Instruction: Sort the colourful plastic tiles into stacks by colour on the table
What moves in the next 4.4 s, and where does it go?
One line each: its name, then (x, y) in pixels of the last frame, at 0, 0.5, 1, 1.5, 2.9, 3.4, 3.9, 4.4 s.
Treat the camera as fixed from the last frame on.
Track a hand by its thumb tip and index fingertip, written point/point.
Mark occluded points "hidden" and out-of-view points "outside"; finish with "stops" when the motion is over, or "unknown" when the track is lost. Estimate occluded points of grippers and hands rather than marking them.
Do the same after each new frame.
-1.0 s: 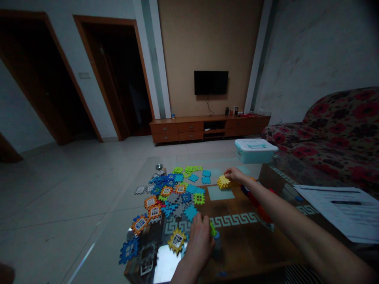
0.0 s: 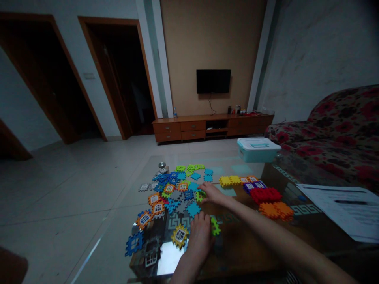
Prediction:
lime green plastic tile: (216, 226) (215, 224) (212, 225) (212, 223) hidden hidden hidden (242, 194)
lime green plastic tile: (200, 196) (214, 207) (213, 221) (213, 222) hidden hidden hidden (242, 193)
lime green plastic tile: (191, 168) (191, 168) (191, 168) (191, 168) (191, 168) (192, 174) (193, 182) (211, 213)
left hand: (209, 239)/(210, 223) (210, 239)/(209, 221) (206, 239)/(207, 224) (207, 234)/(207, 214) (201, 231)/(204, 217) unknown
right hand: (203, 202)/(198, 191) (213, 198)/(211, 198) (217, 220)/(210, 214) (218, 234)/(205, 214) (208, 182)/(203, 178) unknown

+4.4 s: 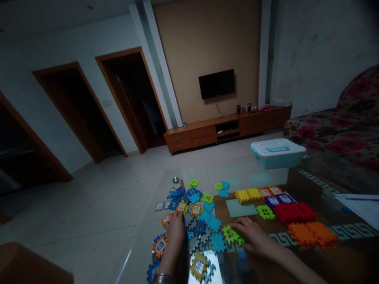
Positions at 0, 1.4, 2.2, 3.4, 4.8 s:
lime green plastic tile: (232, 235) (226, 234) (255, 240) (266, 239) (250, 211)
lime green plastic tile: (182, 208) (184, 209) (241, 253) (252, 208) hidden
left hand: (179, 219)/(184, 216) (185, 216)/(185, 210) (236, 269)/(243, 251) (246, 220)/(250, 212) (239, 242)/(244, 230)
right hand: (251, 248)/(230, 228) (233, 245)/(225, 228) (258, 242)/(248, 228) (280, 252)/(257, 226) (254, 204)/(245, 200)

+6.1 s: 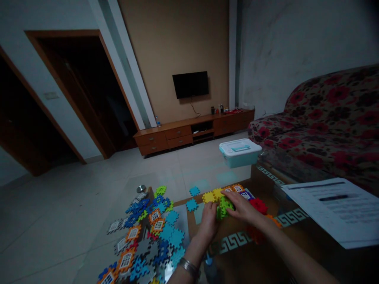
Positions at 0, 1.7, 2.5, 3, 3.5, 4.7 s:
lime green plastic tile: (160, 191) hidden (211, 240) (226, 245) (233, 241) (233, 241)
lime green plastic tile: (169, 206) (169, 206) (188, 208) (200, 210) (221, 207) (217, 209)
left hand: (215, 224)/(220, 208) (156, 222)/(163, 219) unknown

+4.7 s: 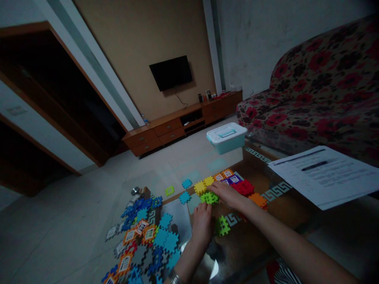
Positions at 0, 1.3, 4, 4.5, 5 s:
lime green plastic tile: (223, 226) (214, 196) hidden hidden hidden
lime green plastic tile: (170, 190) (170, 190) (166, 200) (203, 198) (209, 195)
lime green plastic tile: hidden hidden (213, 235) (215, 238) (218, 191)
left hand: (210, 219)/(213, 211) (205, 207)/(206, 197) (165, 207)/(165, 199) (200, 206)/(202, 185) (205, 208)/(209, 194)
right hand: (221, 199)/(207, 191) (222, 199)/(215, 195) (222, 243)/(210, 227) (218, 236)/(215, 234) (220, 187)/(214, 184)

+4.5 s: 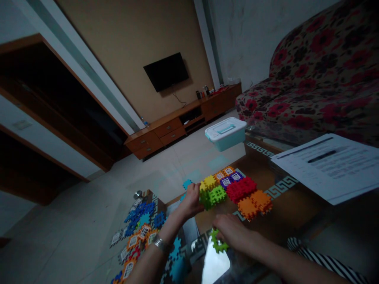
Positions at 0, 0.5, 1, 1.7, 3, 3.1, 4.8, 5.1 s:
lime green plastic tile: (219, 241) (218, 191) (217, 193) hidden hidden hidden hidden hidden
lime green plastic tile: hidden hidden hidden hidden (125, 236) (122, 243) (181, 280) (193, 267)
left hand: (201, 207)/(202, 185) (207, 209)/(210, 194) (208, 209)/(208, 199) (159, 225)/(157, 219) (125, 246)/(123, 240) (125, 250)/(120, 246) outside/(182, 265) (186, 279)/(194, 254)
right hand: (221, 238)/(218, 236) (220, 187)/(214, 184) (216, 188)/(214, 187) (207, 194)/(204, 195) unknown

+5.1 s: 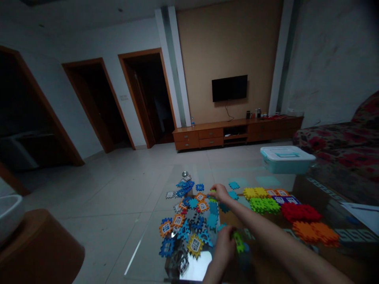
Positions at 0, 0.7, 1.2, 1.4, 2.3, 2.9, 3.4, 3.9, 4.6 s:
lime green plastic tile: (239, 241) (220, 224) (245, 237) (243, 235) (244, 232) (244, 229) (248, 208) (257, 198) (261, 202)
lime green plastic tile: (213, 193) (219, 205) (256, 229) (255, 233) (265, 213) (269, 199) stops
left hand: (232, 245)/(239, 233) (213, 226)/(218, 216) (241, 243)/(242, 227) (239, 248)/(242, 231) (240, 247)/(242, 235) (239, 240)/(241, 226) (247, 218)/(244, 199) (254, 202)/(257, 185) (217, 223)/(213, 209)
right hand: (210, 196)/(210, 193) (220, 206)/(216, 206) (256, 231)/(250, 220) (265, 247)/(250, 225) (269, 211)/(264, 208) (273, 193)/(272, 194) (287, 207)/(281, 205) (286, 209)/(279, 207) (247, 226)/(240, 223)

